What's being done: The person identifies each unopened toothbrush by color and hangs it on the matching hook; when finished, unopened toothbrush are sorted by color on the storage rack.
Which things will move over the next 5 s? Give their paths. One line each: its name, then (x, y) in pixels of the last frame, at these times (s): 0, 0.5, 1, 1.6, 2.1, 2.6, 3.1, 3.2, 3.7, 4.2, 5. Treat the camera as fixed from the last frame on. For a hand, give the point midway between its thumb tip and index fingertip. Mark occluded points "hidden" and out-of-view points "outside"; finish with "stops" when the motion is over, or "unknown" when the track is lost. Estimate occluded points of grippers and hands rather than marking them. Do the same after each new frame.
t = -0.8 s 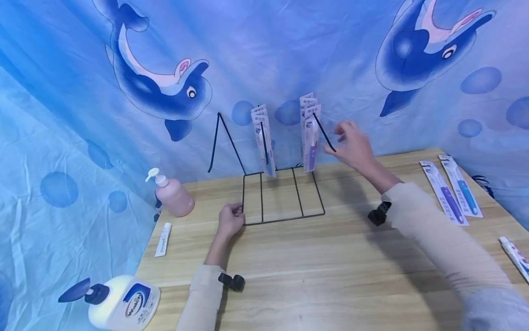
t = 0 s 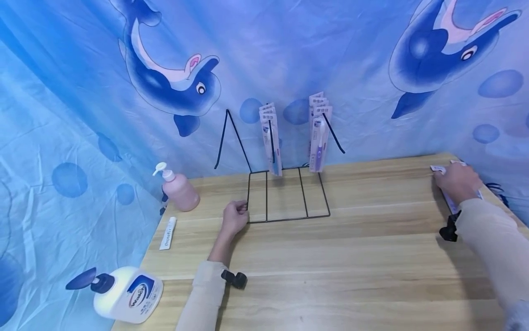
purple toothbrush in package: (449, 197) (449, 195) (451, 181) (399, 167) (366, 183) (351, 186) (329, 155) (328, 151) (323, 141) stops
right hand: (448, 179) (451, 181) (447, 156) (393, 142) (362, 165) (347, 167) (328, 142) (326, 138) (321, 131) (326, 139) (473, 173)

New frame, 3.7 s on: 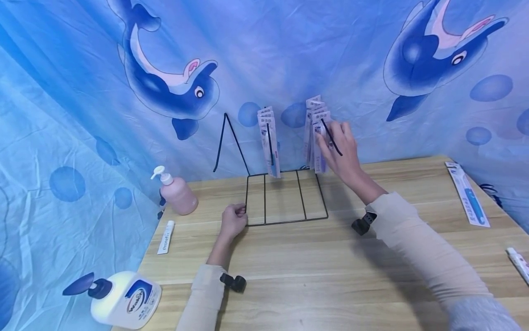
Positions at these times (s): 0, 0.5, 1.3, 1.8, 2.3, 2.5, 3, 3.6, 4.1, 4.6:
blue toothbrush in package: (468, 194) (468, 194) (463, 190) (462, 189) (460, 186) (460, 185) (464, 171) (416, 156) (338, 185) (288, 195)
right hand: (319, 133) (323, 142) (465, 174) (472, 177) unknown

